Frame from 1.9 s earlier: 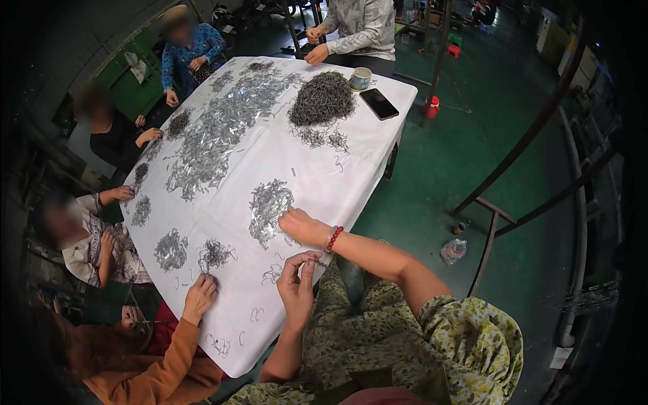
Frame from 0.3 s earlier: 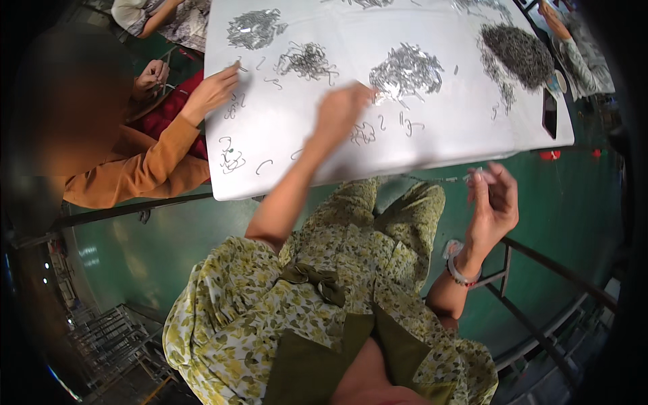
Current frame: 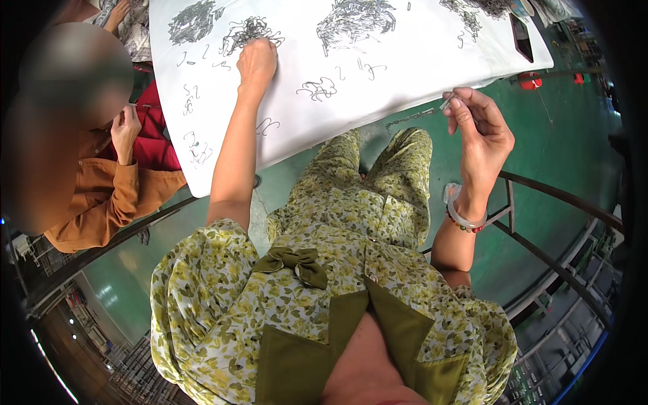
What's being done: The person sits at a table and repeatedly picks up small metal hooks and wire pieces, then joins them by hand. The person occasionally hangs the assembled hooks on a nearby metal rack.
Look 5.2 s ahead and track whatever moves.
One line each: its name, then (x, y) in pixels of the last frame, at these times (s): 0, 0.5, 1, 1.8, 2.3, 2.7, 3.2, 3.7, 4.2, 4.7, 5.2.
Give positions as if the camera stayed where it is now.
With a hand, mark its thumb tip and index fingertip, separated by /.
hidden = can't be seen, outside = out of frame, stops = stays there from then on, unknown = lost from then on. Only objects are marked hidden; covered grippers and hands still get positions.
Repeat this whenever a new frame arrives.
chain of metal hooks and clips: (420, 113) (430, 108) (436, 110) (431, 117) (435, 98) (444, 108) (433, 114) (441, 108) (440, 103) hidden hidden
left hand: (273, 44)/(268, 48) (424, 96)/(428, 94) (429, 111)/(431, 104) (429, 118)/(430, 111) (426, 100)/(427, 95) (432, 111)/(433, 101) (265, 44)/(263, 43) (275, 21)/(273, 21) (441, 107)/(443, 101) (438, 119)/(441, 112) (456, 129)/(452, 122)
right hand: (454, 100)/(457, 90) (446, 111)/(448, 98) (439, 116)/(441, 107) (380, 41)/(374, 32) (452, 103)/(453, 92) (455, 107)/(459, 101) (466, 111)/(482, 89) (466, 98)/(471, 84) (447, 107)/(454, 93) (449, 68)/(443, 53) (412, 36)/(397, 27)

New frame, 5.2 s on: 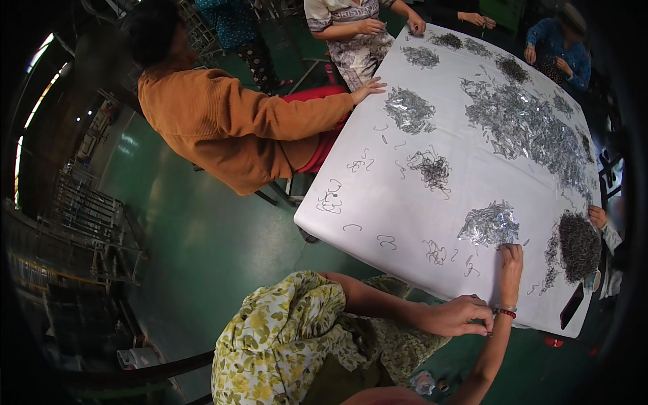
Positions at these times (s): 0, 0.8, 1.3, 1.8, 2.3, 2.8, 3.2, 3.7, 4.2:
chain of metal hooks and clips: hidden (493, 336) (499, 339) (511, 337) (500, 342) (483, 338) (477, 330) (504, 333) (500, 338)
left hand: (484, 334)/(485, 329) (486, 336)/(490, 331) (491, 339)/(495, 334) (499, 339)/(504, 332) (484, 339)/(497, 326) (439, 183)/(439, 181) (455, 179)/(454, 176) (493, 338)/(495, 334) (490, 340)/(495, 333)
right hand: (507, 259)/(505, 247) (517, 261)/(519, 254) (526, 267)/(526, 260) (511, 342)/(513, 341) (506, 349)/(513, 344) (502, 349)/(507, 345) (511, 345)/(528, 334) (500, 340)/(511, 331) (493, 341)/(504, 336)

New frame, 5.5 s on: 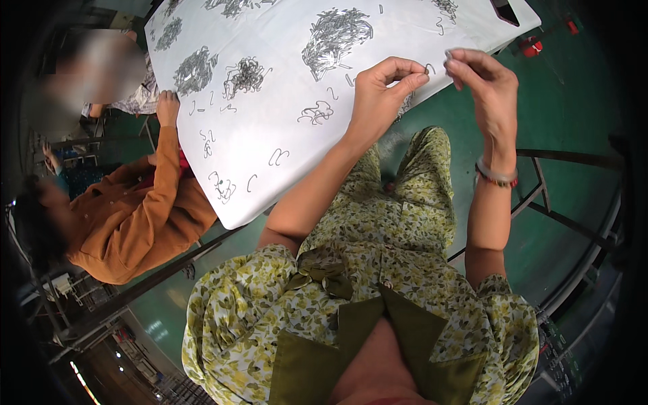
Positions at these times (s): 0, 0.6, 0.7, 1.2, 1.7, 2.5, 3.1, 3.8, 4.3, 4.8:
chain of metal hooks and clips: (410, 96) (460, 98) (451, 111) (462, 102) (442, 111) (483, 95) (559, 177) (554, 328) (584, 322) (560, 290)
left hand: (423, 80)/(423, 73) (427, 98)/(427, 89) (397, 87)/(397, 77) (276, 74)/(274, 72) (326, 54)/(331, 53) (546, 73)/(551, 67) unknown
right hand: (444, 62)/(443, 53) (449, 85)/(450, 77) (452, 90)/(453, 81) (476, 92)/(473, 76) (455, 99)/(457, 85) (551, 103)/(559, 85) unknown

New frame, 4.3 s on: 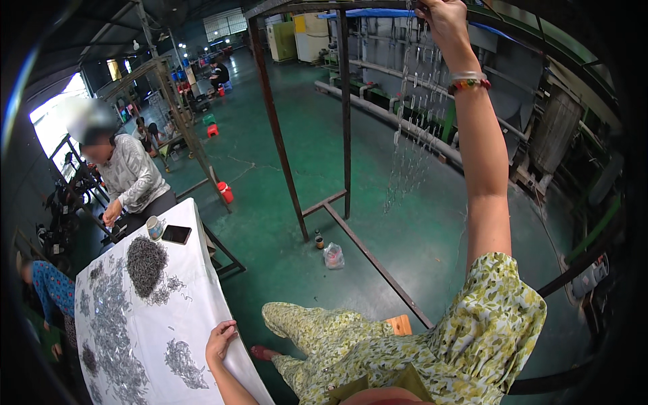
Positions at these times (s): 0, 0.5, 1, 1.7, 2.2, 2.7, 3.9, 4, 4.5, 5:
chain of metal hooks and clips: (407, 106) (393, 156) hidden hidden hidden hidden hidden hidden hidden hidden
short chain of metal hooks and clips: hidden hidden hidden hidden hidden (198, 361) (215, 393) (221, 393) (212, 387) (209, 375)
left hand: (232, 327)/(234, 324) (232, 328)/(235, 323) (264, 348)/(262, 346) outside outside outside (217, 398)/(217, 397) (221, 397)/(221, 396) (217, 389)/(215, 388) (218, 380)/(215, 378)

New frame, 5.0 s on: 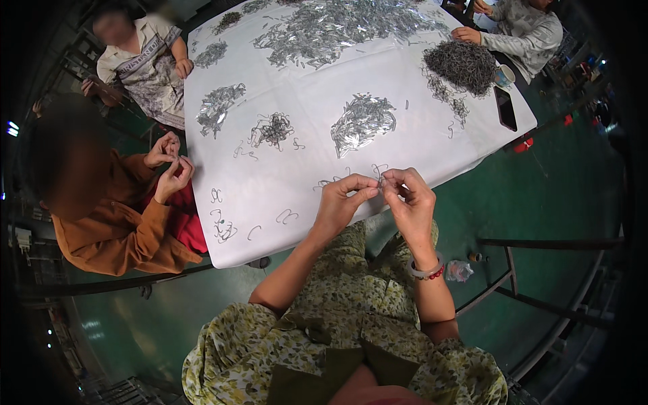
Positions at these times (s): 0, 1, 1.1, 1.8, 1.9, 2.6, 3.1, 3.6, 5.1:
short chain of metal hooks and clips: (381, 183) (398, 201) (397, 203) (419, 215) (421, 213) (412, 210) (411, 207) (392, 206) (415, 217)
left hand: (374, 192)/(375, 187) (296, 144)/(298, 141) (296, 145)/(298, 143) (305, 170)/(310, 167) (302, 177)/(306, 175) (406, 211)/(408, 208) (406, 210)/(408, 205) (385, 209)/(387, 205) (354, 172)/(364, 167)
right hand: (387, 184)/(387, 175) (402, 202)/(405, 192) (403, 203)/(406, 194) (422, 215)/(428, 205) (424, 214)/(429, 204) (416, 214)/(419, 205) (413, 214)/(416, 205) (377, 154)/(369, 145) (428, 216)/(431, 204)

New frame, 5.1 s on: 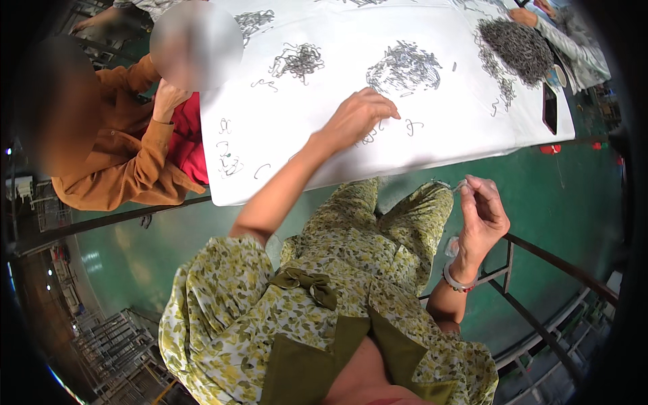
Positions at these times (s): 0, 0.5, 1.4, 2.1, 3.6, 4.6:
short chain of metal hooks and clips: (448, 185) (451, 185) (451, 175) (436, 172) (467, 189) (495, 207)
left hand: (387, 120)/(399, 117) (383, 106)/(384, 105) (448, 173)/(453, 168) (428, 172)/(433, 168) (454, 168)/(467, 155) (501, 82)/(495, 75)
right hand: (461, 188)/(468, 177) (463, 186)/(467, 177) (449, 180)/(461, 167) (436, 88)/(433, 84) (479, 192)/(485, 190) (495, 206)/(500, 203)

